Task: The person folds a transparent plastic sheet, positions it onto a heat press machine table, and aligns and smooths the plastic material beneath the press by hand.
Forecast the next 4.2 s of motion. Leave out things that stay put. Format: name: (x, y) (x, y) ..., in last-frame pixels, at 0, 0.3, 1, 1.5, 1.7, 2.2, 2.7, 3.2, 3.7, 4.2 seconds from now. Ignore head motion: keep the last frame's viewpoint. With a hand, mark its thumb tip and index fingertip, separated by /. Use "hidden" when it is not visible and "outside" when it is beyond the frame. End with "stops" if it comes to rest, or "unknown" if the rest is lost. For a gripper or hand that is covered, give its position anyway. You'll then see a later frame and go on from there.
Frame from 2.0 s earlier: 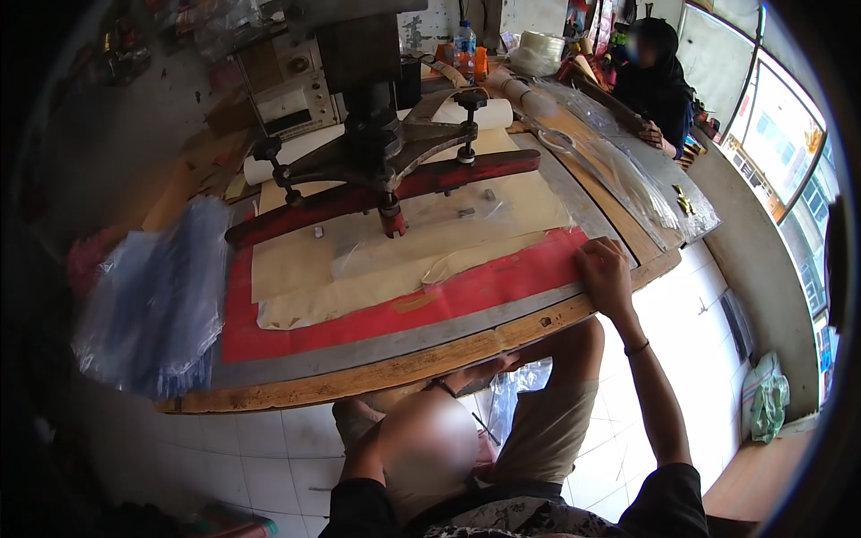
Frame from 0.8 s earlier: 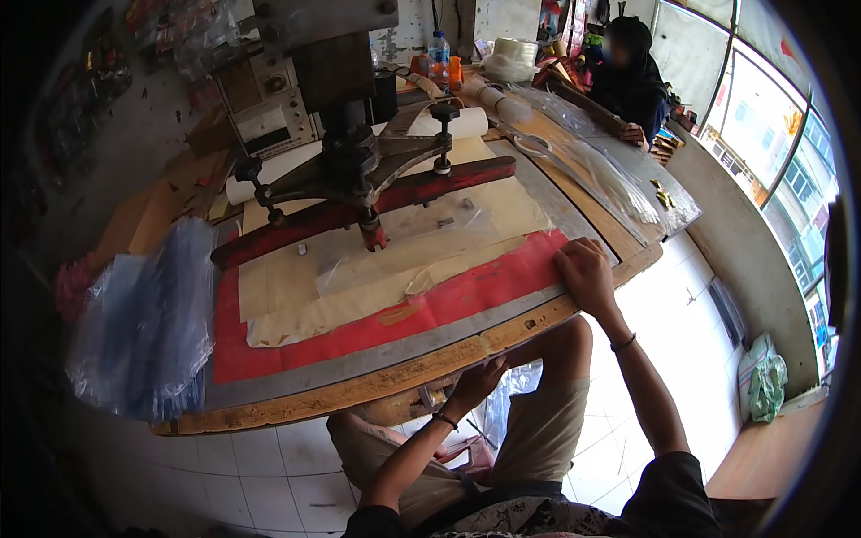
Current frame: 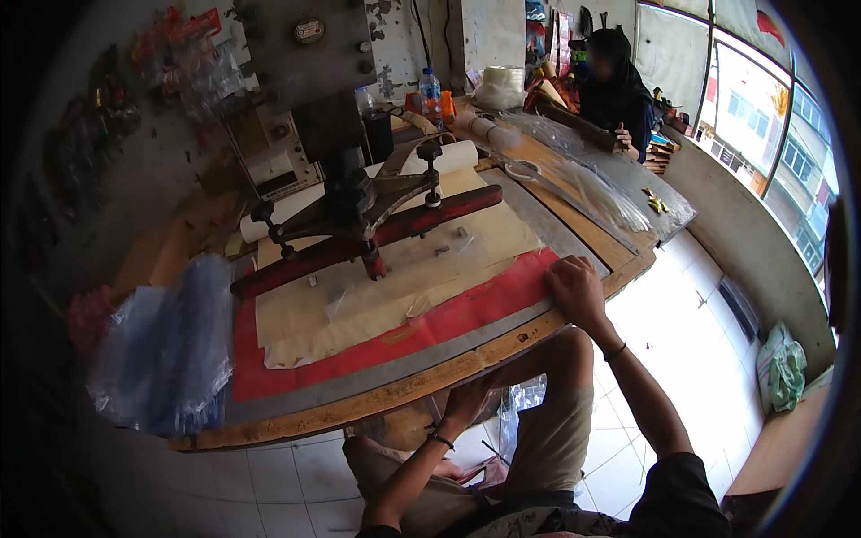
left hand: (490, 393)/(500, 363) (461, 408)/(459, 376) (455, 413)/(453, 382) (454, 409)/(455, 382) (454, 410)/(455, 384) (454, 411)/(454, 384) (454, 413)/(454, 384) (474, 410)/(469, 380) (497, 462)/(510, 446) (200, 337)/(226, 333)

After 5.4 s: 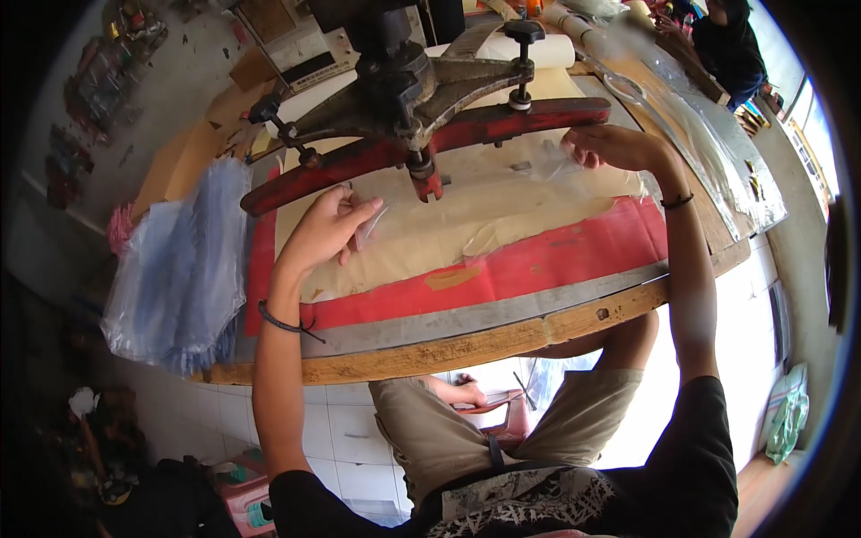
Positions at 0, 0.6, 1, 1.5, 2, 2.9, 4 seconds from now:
left hand: (376, 202)/(367, 211) (371, 206)/(372, 213) (376, 195)/(391, 190) (382, 189)/(394, 192) (384, 187)/(392, 194) (354, 184)/(396, 186) (382, 195)/(389, 211)
right hand: (572, 145)/(570, 147) (567, 177)/(568, 156) (565, 174)/(572, 171) (557, 171)/(571, 168) (558, 170)/(572, 169) (562, 168)/(580, 170) (556, 175)/(580, 163)

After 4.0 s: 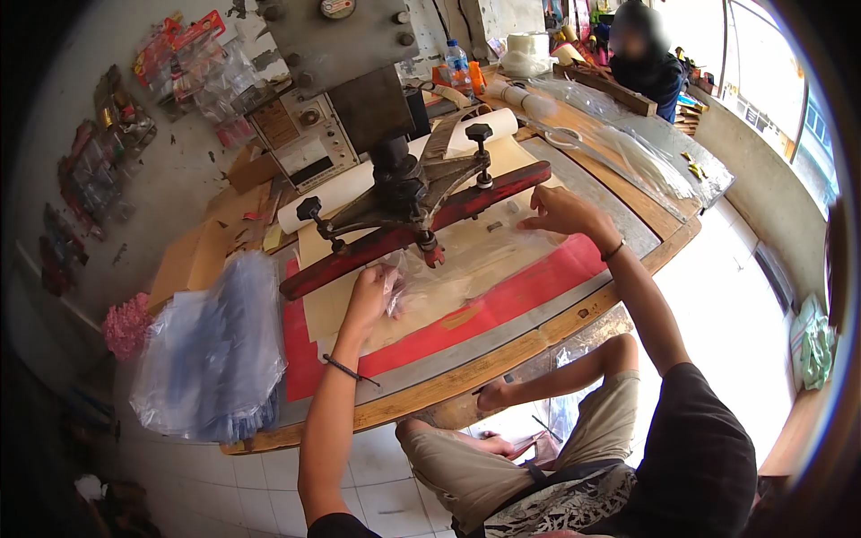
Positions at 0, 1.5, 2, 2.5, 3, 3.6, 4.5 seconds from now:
left hand: (395, 267)/(402, 280) (392, 261)/(397, 279) (385, 261)/(394, 274) (381, 264)/(392, 270) (394, 274)/(398, 281) (395, 275)/(395, 267) (401, 275)/(398, 257)
right hand: (521, 225)/(538, 211) (522, 216)/(532, 223) (525, 208)/(534, 220) (522, 214)/(535, 222) (521, 218)/(536, 225) (522, 220)/(524, 217) (526, 224)/(517, 204)

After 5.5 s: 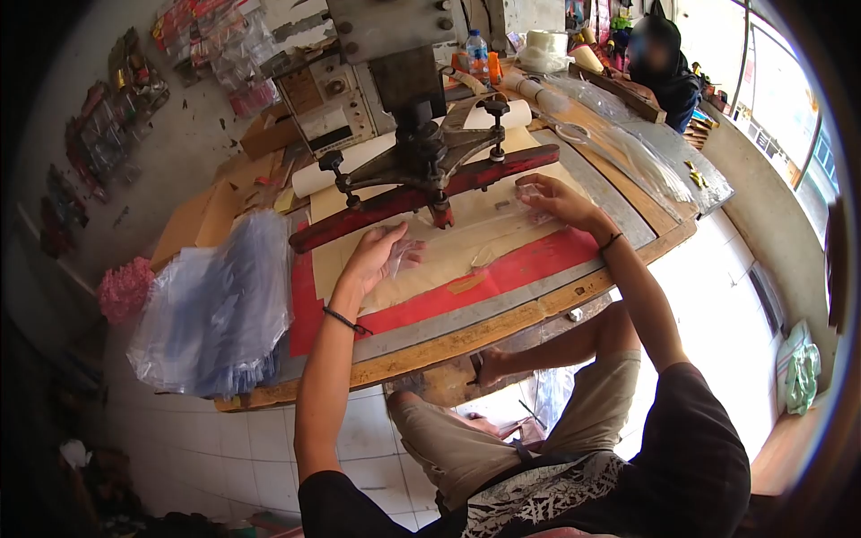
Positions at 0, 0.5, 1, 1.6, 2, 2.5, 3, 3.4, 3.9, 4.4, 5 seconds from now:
left hand: (407, 228)/(411, 234) (399, 225)/(408, 233) (409, 242)/(394, 229) (399, 258)/(389, 250) (398, 253)/(381, 238) (406, 249)/(395, 241) (408, 238)/(408, 228) (406, 246)/(395, 233) (408, 256)/(392, 222) (426, 244)/(416, 219) (430, 244)/(420, 222)
right hand: (525, 199)/(516, 184) (525, 207)/(514, 190) (517, 206)/(500, 189) (516, 194)/(509, 185) (537, 220)/(509, 187) (540, 215)/(513, 189) (528, 205)/(513, 188) (523, 189)/(516, 182) (517, 183)/(521, 177) (528, 203)/(517, 170) (521, 209)/(504, 184)

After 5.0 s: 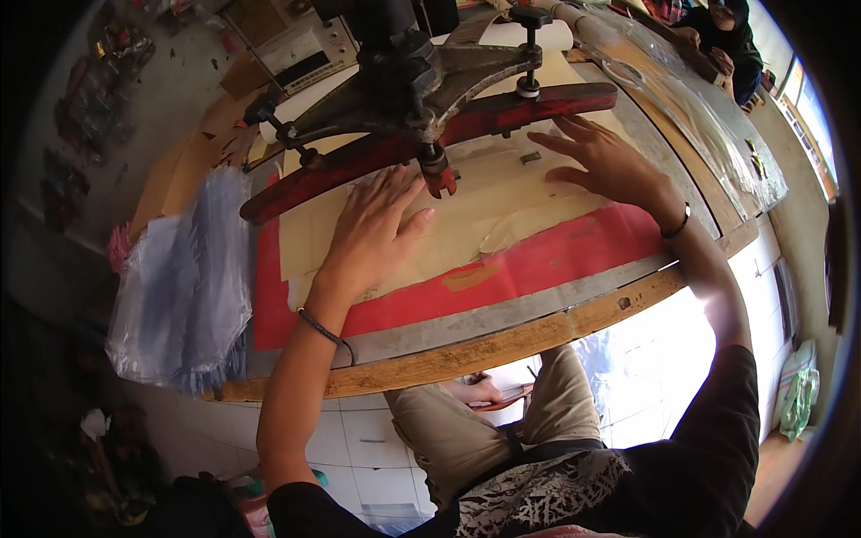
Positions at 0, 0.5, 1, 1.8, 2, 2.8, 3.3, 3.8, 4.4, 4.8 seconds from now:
left hand: (423, 213)/(412, 178) (417, 203)/(417, 174) (422, 204)/(417, 169) (431, 203)/(420, 167) (430, 204)/(422, 173) stops
right hand: (558, 170)/(536, 131) (559, 147)/(531, 121) (542, 160)/(523, 134) (526, 175)/(523, 126) (538, 175)/(530, 122) (545, 181)/(539, 133) (549, 187)/(539, 138) (547, 173)/(536, 139) (536, 178)/(524, 137) (535, 177)/(521, 137)

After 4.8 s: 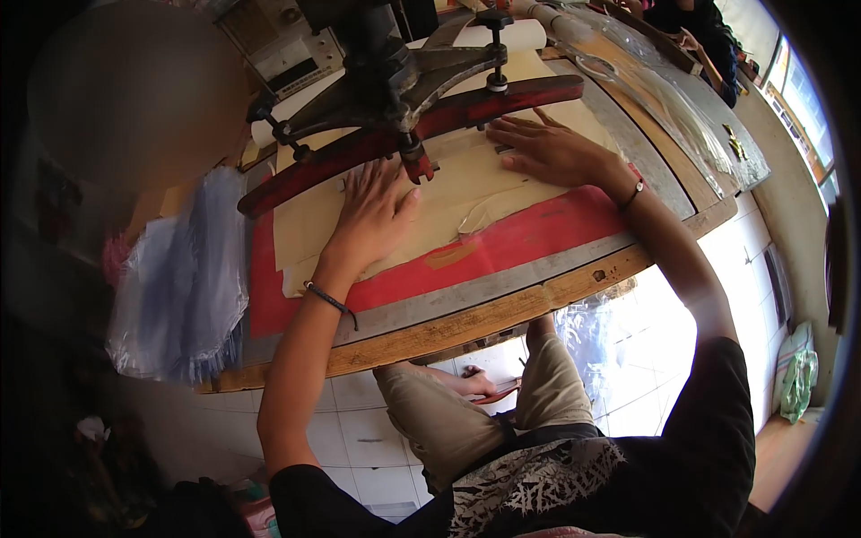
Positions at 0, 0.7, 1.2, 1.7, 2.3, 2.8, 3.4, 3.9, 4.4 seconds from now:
left hand: (414, 193)/(402, 157) (413, 195)/(408, 165) (414, 195)/(404, 163) (414, 203)/(396, 166) (416, 202)/(380, 168) (403, 208)/(376, 175) (397, 210)/(361, 186) stops
right hand: (508, 164)/(495, 129) (541, 147)/(522, 135) (529, 152)/(521, 130) (518, 159)/(503, 132) (510, 158)/(499, 141) (530, 135)/(519, 129) (544, 138)/(528, 134) (530, 142)/(518, 127) (527, 143)/(518, 130)

